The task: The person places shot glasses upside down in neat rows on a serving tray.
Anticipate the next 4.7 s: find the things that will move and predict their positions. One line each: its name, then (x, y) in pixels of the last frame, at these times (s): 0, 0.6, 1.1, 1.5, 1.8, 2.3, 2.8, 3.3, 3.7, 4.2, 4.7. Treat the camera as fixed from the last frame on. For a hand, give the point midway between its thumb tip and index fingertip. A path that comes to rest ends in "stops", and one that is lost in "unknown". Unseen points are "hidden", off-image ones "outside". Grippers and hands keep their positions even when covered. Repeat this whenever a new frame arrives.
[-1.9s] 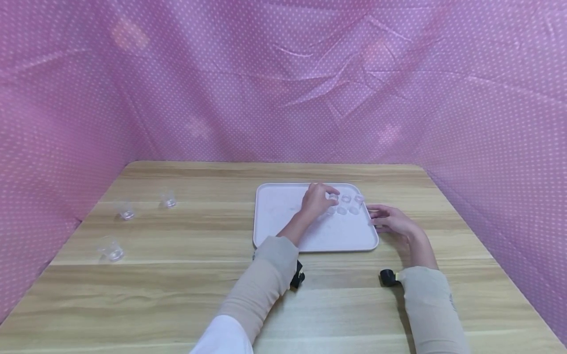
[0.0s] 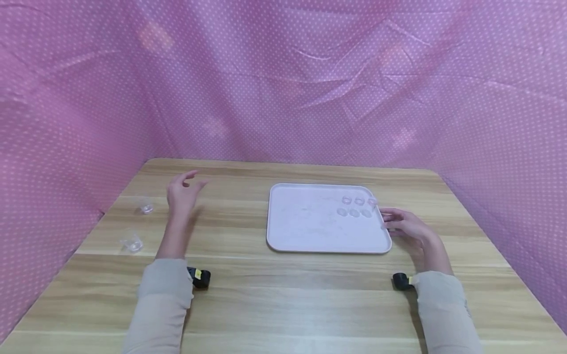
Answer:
clear shot glass: (187, 196) (187, 196) (185, 196) (185, 196) (186, 196) (188, 197) (202, 189) (228, 181) (255, 180) (279, 183) (299, 186)
left hand: (199, 175) (178, 183) (183, 193) (185, 198) (185, 198) (187, 198) (202, 190) (228, 182) (253, 184) (277, 189) (295, 192)

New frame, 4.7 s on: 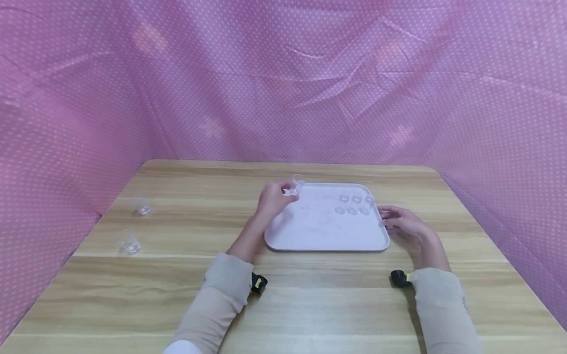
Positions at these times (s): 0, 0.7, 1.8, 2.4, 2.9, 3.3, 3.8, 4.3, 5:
clear shot glass: (296, 186) (313, 192) (326, 203) stops
left hand: (293, 192) (307, 193) (327, 194) (330, 197) (330, 196) (318, 189) (271, 184) (202, 185) (138, 207)

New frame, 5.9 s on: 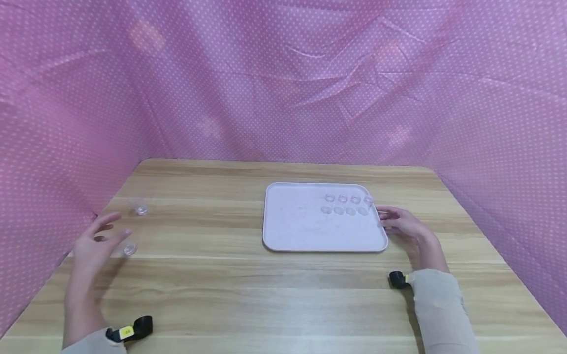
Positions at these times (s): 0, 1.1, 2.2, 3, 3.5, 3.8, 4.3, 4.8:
clear shot glass: (127, 247) (125, 250) (128, 248) (139, 240) (170, 229) (190, 217) (228, 202) (263, 192)
left hand: (122, 221) (119, 251) (128, 249) (140, 241) (169, 230) (190, 221) (230, 205) (261, 196)

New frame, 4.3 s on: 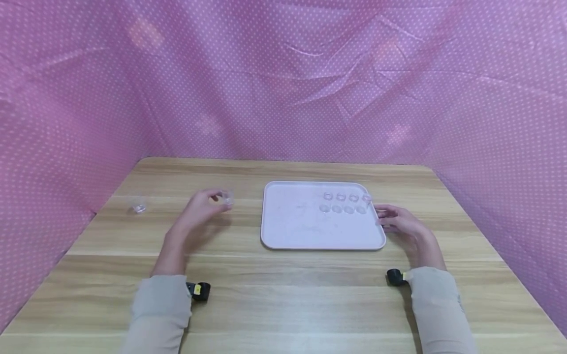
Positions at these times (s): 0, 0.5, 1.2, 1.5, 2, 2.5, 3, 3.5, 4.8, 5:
clear shot glass: (226, 200) (261, 190) (290, 188) (299, 189) (305, 192) (305, 199) (309, 198) (313, 200) stops
left hand: (228, 203) (259, 194) (285, 196) (293, 196) (297, 194) (299, 188) (310, 191) (313, 194) (238, 178) (222, 177)

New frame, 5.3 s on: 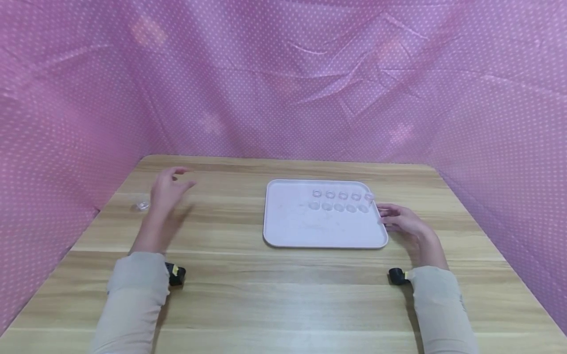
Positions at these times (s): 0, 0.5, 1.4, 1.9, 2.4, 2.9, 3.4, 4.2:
clear shot glass: (142, 203) (142, 203) (138, 205) (141, 205) (141, 205) (141, 205) (141, 204) (158, 195)
left hand: (187, 175) (138, 181) (140, 204) (142, 206) unknown

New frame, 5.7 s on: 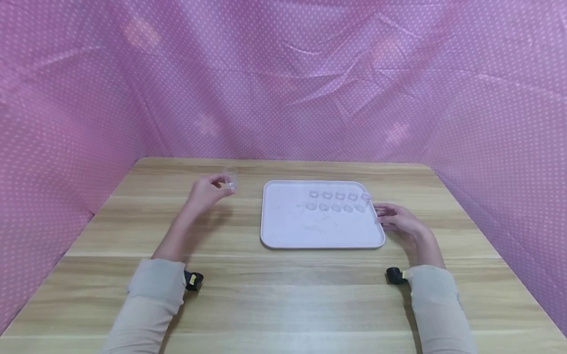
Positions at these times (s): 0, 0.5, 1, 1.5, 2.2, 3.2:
clear shot glass: (229, 180) (249, 181) (268, 182) (281, 185) (288, 188) (296, 197)
left hand: (229, 186) (247, 186) (265, 187) (278, 193) (282, 188) (296, 188)

